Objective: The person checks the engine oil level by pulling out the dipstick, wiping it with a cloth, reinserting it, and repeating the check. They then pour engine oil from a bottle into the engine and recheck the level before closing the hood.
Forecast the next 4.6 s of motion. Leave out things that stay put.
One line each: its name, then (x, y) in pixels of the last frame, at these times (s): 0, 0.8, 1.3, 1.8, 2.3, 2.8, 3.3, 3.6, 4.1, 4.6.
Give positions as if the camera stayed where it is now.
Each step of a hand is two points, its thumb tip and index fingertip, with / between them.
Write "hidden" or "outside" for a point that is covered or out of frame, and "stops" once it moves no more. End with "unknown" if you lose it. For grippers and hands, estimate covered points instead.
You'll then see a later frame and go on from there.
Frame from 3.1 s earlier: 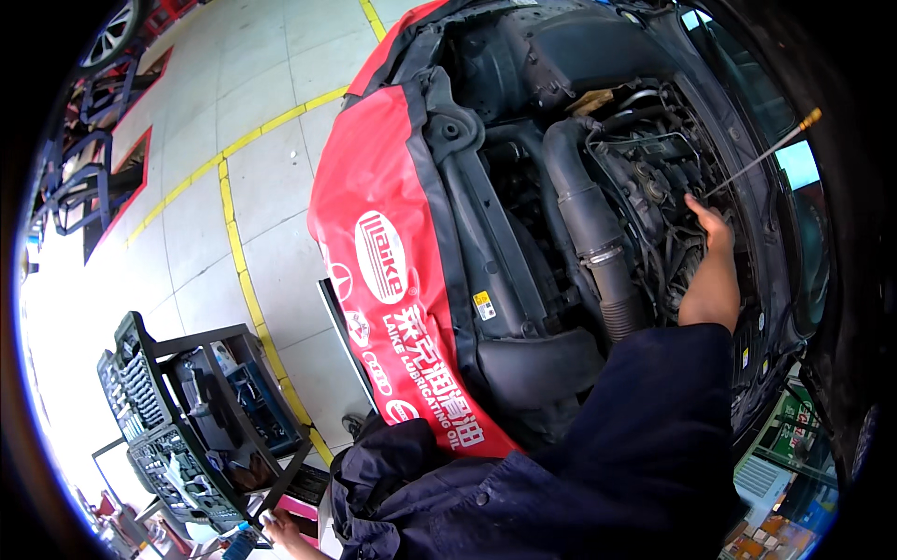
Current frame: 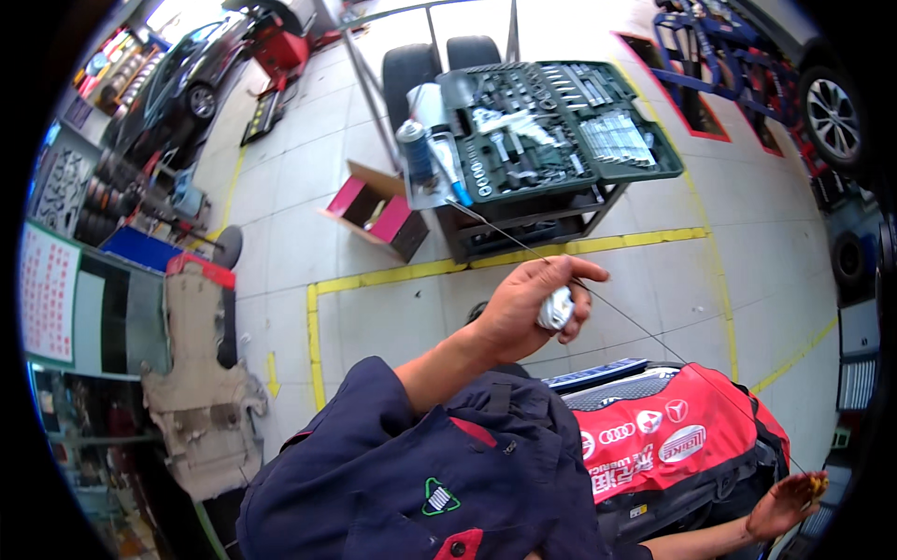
oil dipstick with yellow ring handle: (645, 332) (563, 390) (627, 373) hidden hidden hidden hidden hidden hidden hidden
crumpled white wiping cloth: (556, 308) (547, 426) (568, 358) (518, 313) (485, 284) (485, 296) (483, 295) (481, 295) (438, 295) (458, 296)
left hand: (561, 253)/(603, 270) (558, 404)/(617, 409) (576, 331)/(587, 340) (405, 309)/(404, 311) (501, 277)/(499, 280) (502, 289)/(501, 290) (501, 288)/(500, 289) (501, 291)/(499, 291) (458, 286)/(454, 287) (475, 288)/(472, 288)

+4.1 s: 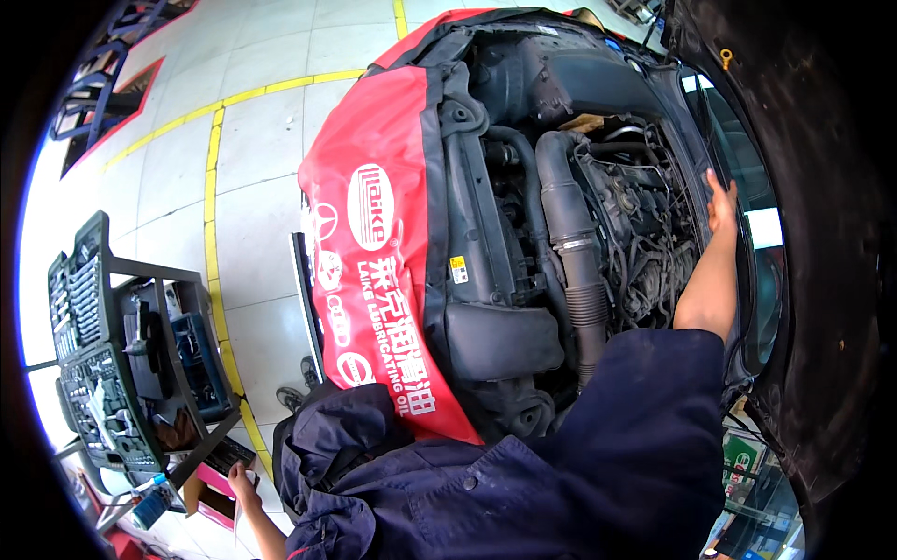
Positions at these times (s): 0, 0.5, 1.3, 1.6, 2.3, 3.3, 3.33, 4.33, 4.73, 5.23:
oil dipstick with yellow ring handle: (727, 147) (757, 173) (673, 199) (654, 213) hidden hidden hidden hidden hidden hidden
gold engine oil bottle: hidden hidden hidden hidden hidden (215, 479) (222, 476) (191, 550) outside outside
red bottle cap: hidden hidden hidden hidden hidden hidden hidden (187, 544) hidden outside
left hand: (238, 461)/(242, 460) (232, 453)/(235, 452) (236, 454)/(239, 454) (246, 465)/(249, 464) (307, 496)/(312, 495) outside outside outside outside outside
right hand: (707, 173)/(731, 185) (707, 177)/(708, 184) (674, 205)/(681, 190) (653, 216)/(653, 207) (232, 333)/(207, 315) (221, 483)/(216, 478) (222, 478)/(218, 471) (191, 550)/(183, 538) outside outside/(340, 539)

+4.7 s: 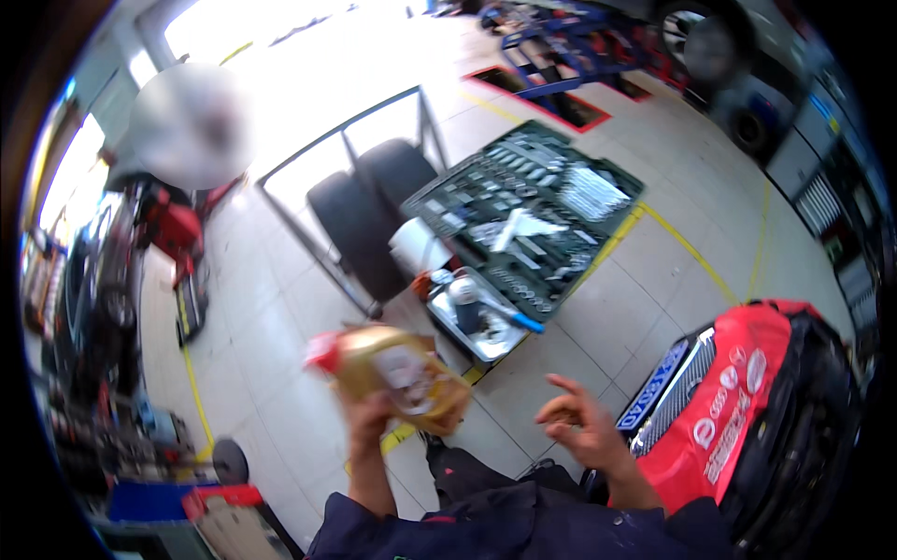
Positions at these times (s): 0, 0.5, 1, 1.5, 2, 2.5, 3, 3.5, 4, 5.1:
gold engine oil bottle: (392, 372) (727, 507) (788, 509) (802, 521) hidden hidden (776, 556) outside outside hidden
red bottle cap: (322, 351) (740, 463) (812, 485) hidden hidden hidden hidden hidden hidden (830, 444)
black engine oil filler cap: hidden hidden hidden hidden hidden hidden (826, 494) (817, 488) (822, 485) (844, 453)
left hand: (414, 408)/(399, 356) (758, 493)/(780, 473) (806, 486)/(816, 484) unknown
right hand: (552, 428)/(551, 383) (702, 522)/(711, 476) (762, 510)/(774, 519) (784, 527)/(791, 522) unknown

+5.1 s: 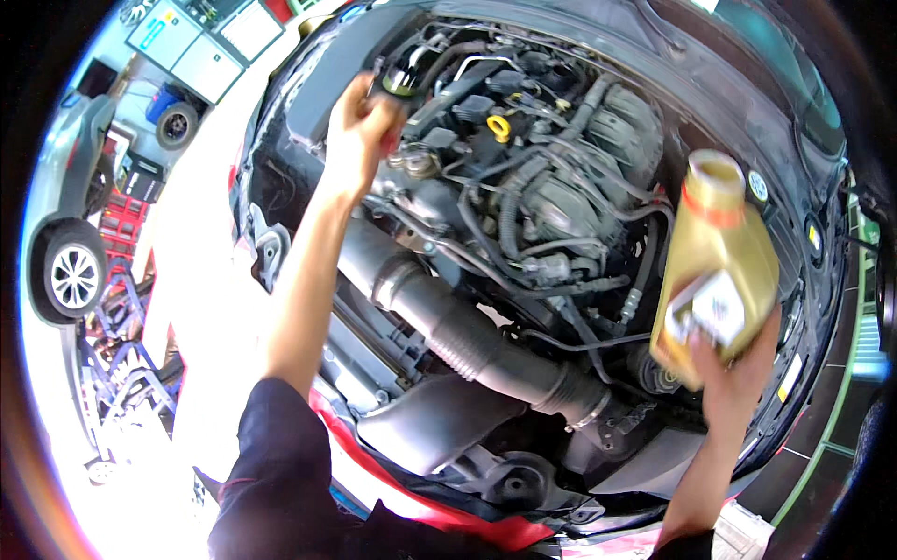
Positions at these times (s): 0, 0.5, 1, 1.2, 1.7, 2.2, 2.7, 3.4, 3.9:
gold engine oil bottle: (715, 280) (620, 79) (617, 85) (619, 84) (619, 81) (618, 75) (619, 70) (609, 37) (613, 42)
red bottle cap: (388, 141) (371, 205) (378, 215) stops
black engine oil filler cap: (404, 74) (356, 174) (367, 181) stops
left hand: (403, 93)/(405, 88) (390, 192)/(384, 181) (396, 203)/(388, 194) stops
right hand: (701, 333)/(750, 285) (638, 115)/(650, 66) (644, 115)/(637, 62) (647, 112)/(635, 59) (647, 109)/(632, 55) (650, 99)/(623, 48) (654, 82)/(620, 41) (621, 36)/(585, 22) (622, 40)/(588, 25)

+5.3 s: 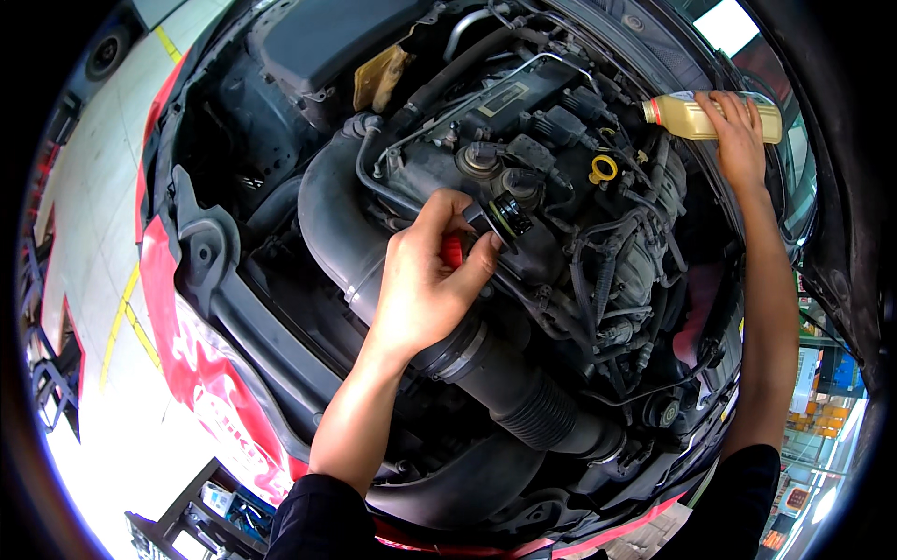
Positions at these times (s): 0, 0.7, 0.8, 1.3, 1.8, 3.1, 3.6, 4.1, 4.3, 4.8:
gold engine oil bottle: (711, 116) (712, 94) (712, 91) (708, 133) (689, 149) (755, 355) (711, 396) (708, 405) (713, 399) (715, 411)
black engine oil filler cap: (502, 218) (505, 218) (504, 218) (502, 218) (495, 218) (611, 95) (598, 94) (615, 96) (609, 98) (616, 106)
left hand: (492, 243)/(469, 216) (494, 246)/(470, 216) (494, 246)/(470, 216) (493, 245)/(471, 219) (487, 242)/(468, 217) (620, 98)/(606, 77) (606, 88)/(602, 79) (619, 94)/(612, 79) (627, 105)/(593, 87) (612, 109)/(605, 90)

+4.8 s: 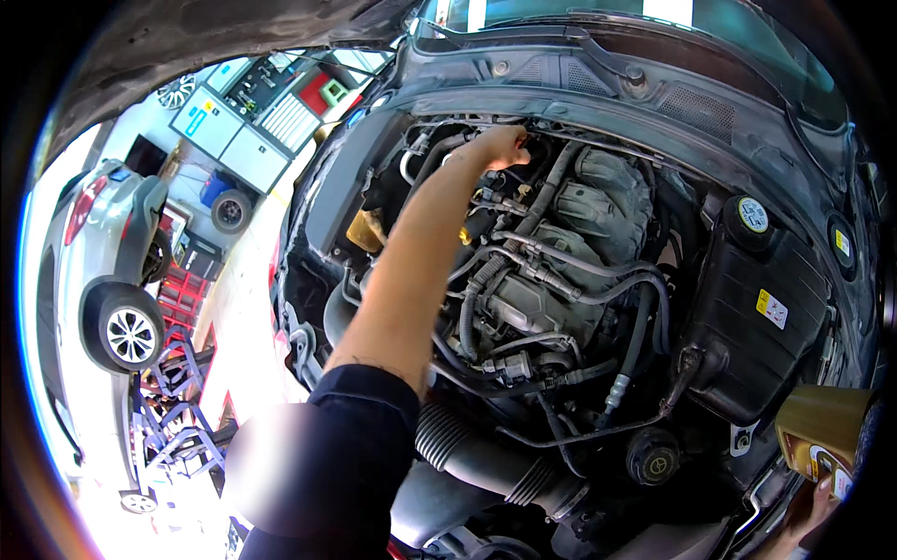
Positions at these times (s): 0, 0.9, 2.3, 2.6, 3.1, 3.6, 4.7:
gold engine oil bottle: (824, 437) outside outside outside stops

